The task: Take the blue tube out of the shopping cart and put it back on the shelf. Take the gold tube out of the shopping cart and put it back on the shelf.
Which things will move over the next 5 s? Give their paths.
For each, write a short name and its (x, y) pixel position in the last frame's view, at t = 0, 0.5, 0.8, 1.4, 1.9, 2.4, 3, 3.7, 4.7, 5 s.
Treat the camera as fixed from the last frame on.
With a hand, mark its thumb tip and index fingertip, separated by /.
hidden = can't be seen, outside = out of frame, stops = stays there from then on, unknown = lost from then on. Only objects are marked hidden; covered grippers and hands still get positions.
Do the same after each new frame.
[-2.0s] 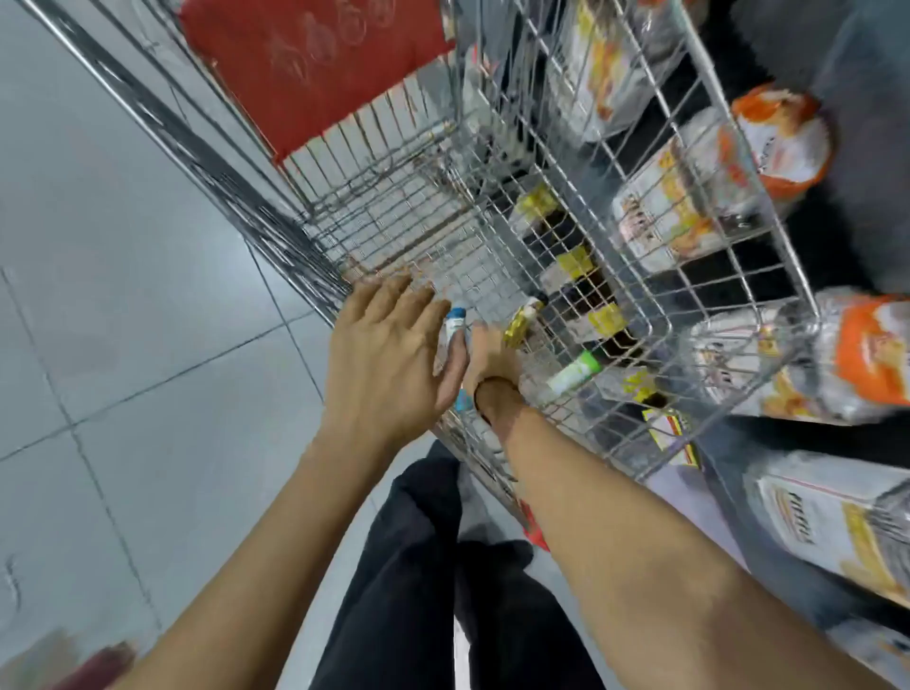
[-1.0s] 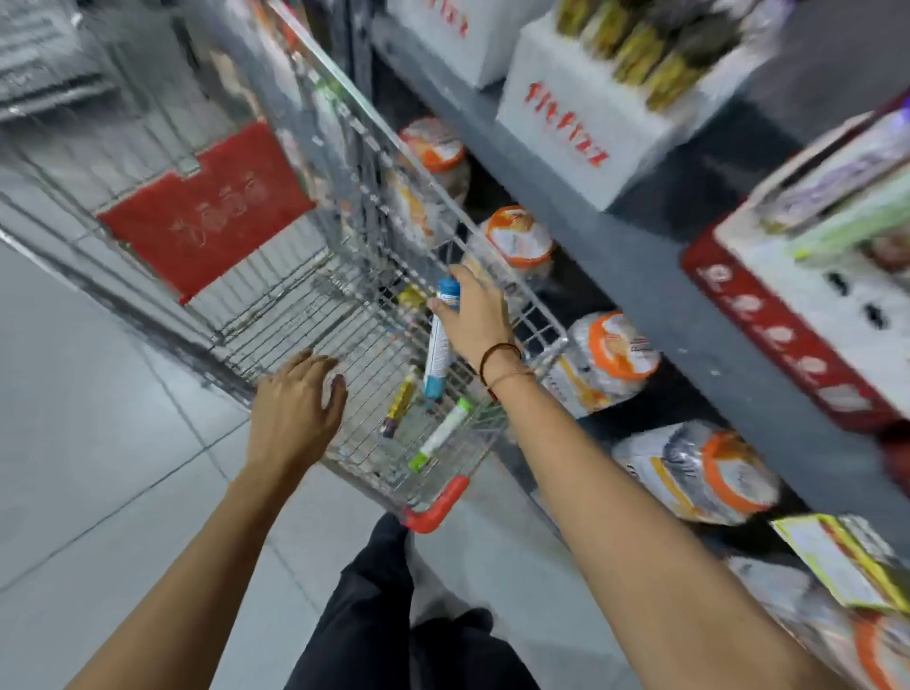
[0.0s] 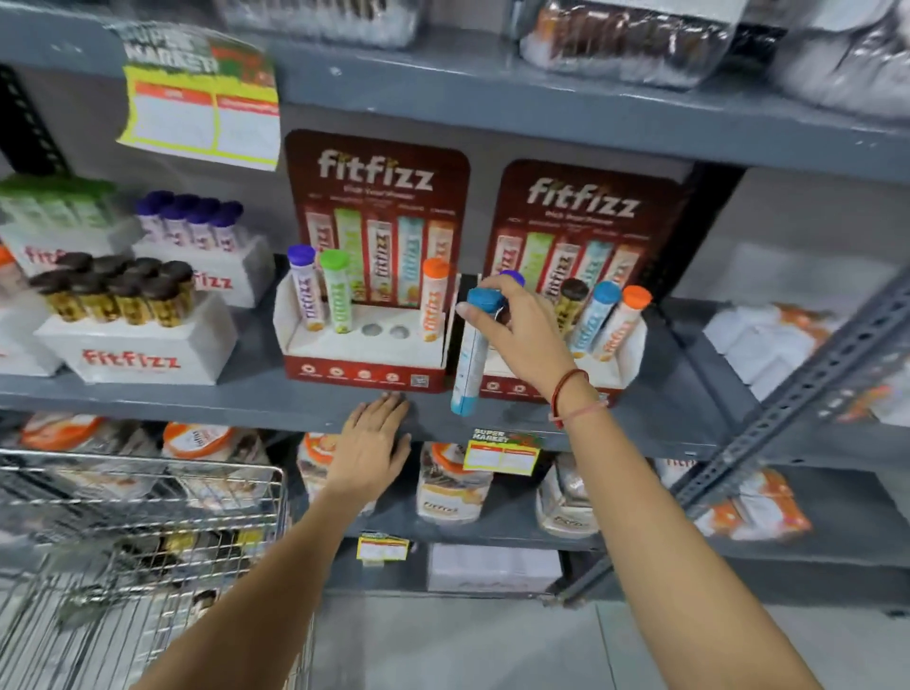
blue-capped tube: (473, 351) (469, 325) (435, 316) (398, 293) stops
gold tube with dark cap: (192, 639) (192, 639) (192, 639) (192, 639) (192, 639) (192, 639) (192, 639) (211, 652) (222, 476) (310, 372)
left hand: (401, 436)/(400, 403) (400, 437)/(402, 398) (391, 435)/(390, 393) (381, 433)/(381, 389) (384, 433)/(382, 390) (310, 434)/(313, 409) outside/(46, 670) outside (150, 586)/(141, 560) (278, 455)/(268, 416)
right hand: (462, 304)/(476, 290) (469, 297)/(464, 283) (436, 278)/(432, 265) (418, 264)/(390, 251) (412, 278)/(386, 265) (355, 273)/(346, 261) (173, 576)/(179, 579) (181, 624)/(209, 585) (192, 459)/(201, 432) (285, 354)/(298, 326)

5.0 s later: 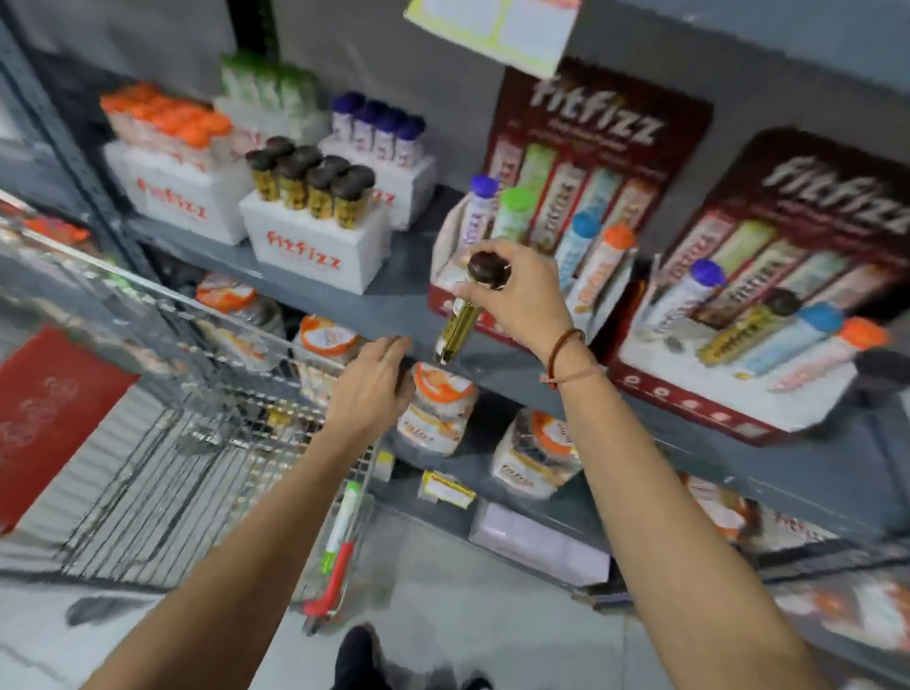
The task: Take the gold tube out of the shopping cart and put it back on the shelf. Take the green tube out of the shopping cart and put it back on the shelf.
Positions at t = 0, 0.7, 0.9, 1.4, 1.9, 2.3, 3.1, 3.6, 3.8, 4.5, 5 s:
gold tube with dark cap: (465, 310) (608, 313) (592, 300) (573, 277) (541, 236) (536, 245) stops
green-capped tube: (341, 526) (341, 526) (341, 526) (341, 526) (341, 526) (341, 526) (341, 526) (341, 526) (341, 526) (341, 526) (321, 535)
left hand: (407, 379)/(407, 339) (502, 397)/(514, 354) (500, 398)/(514, 353) (495, 395)/(511, 352) (479, 386)/(489, 339) (480, 385)/(489, 338) (385, 355)/(387, 318) (226, 491)/(212, 460) (215, 524)/(202, 494) (237, 516)/(225, 522) (239, 516)/(229, 527)
right hand: (453, 286)/(469, 261) (621, 295)/(613, 275) (617, 267)/(612, 265) (592, 254)/(586, 217) (553, 218)/(545, 179) (548, 234)/(537, 200) (479, 238)/(470, 231) (289, 428)/(282, 431) (293, 479)/(293, 482) (333, 497)/(350, 480) (333, 491)/(344, 477)

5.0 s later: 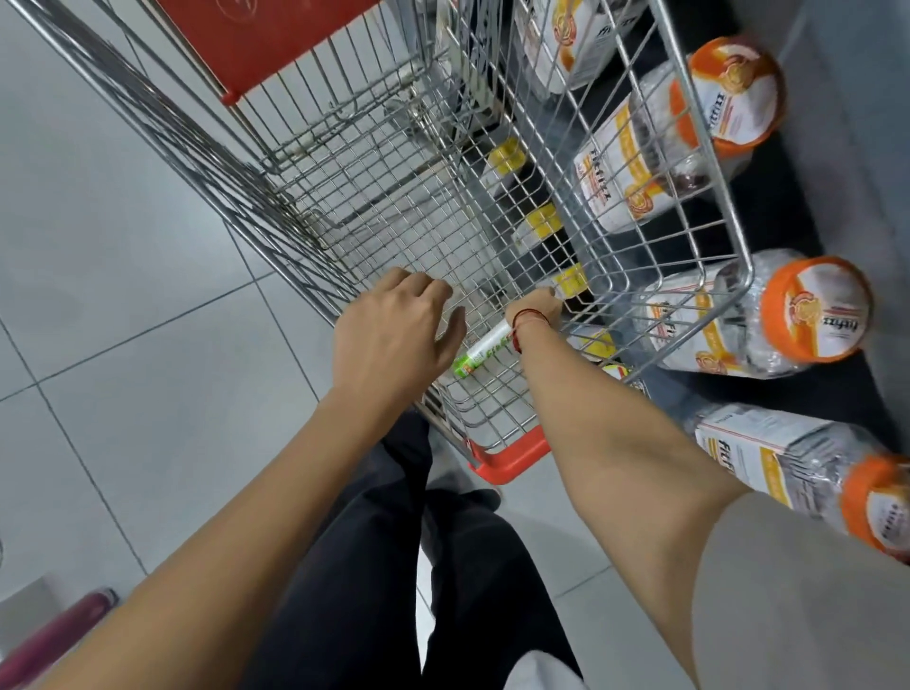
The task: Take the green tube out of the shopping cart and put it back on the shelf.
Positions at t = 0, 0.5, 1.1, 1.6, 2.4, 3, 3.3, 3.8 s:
green-capped tube: (488, 344) (563, 305) hidden hidden hidden hidden hidden hidden
left hand: (458, 309)/(438, 307) (460, 313)/(456, 296) outside outside outside outside outside outside
right hand: (526, 309)/(543, 301) (589, 286)/(595, 250) outside unknown

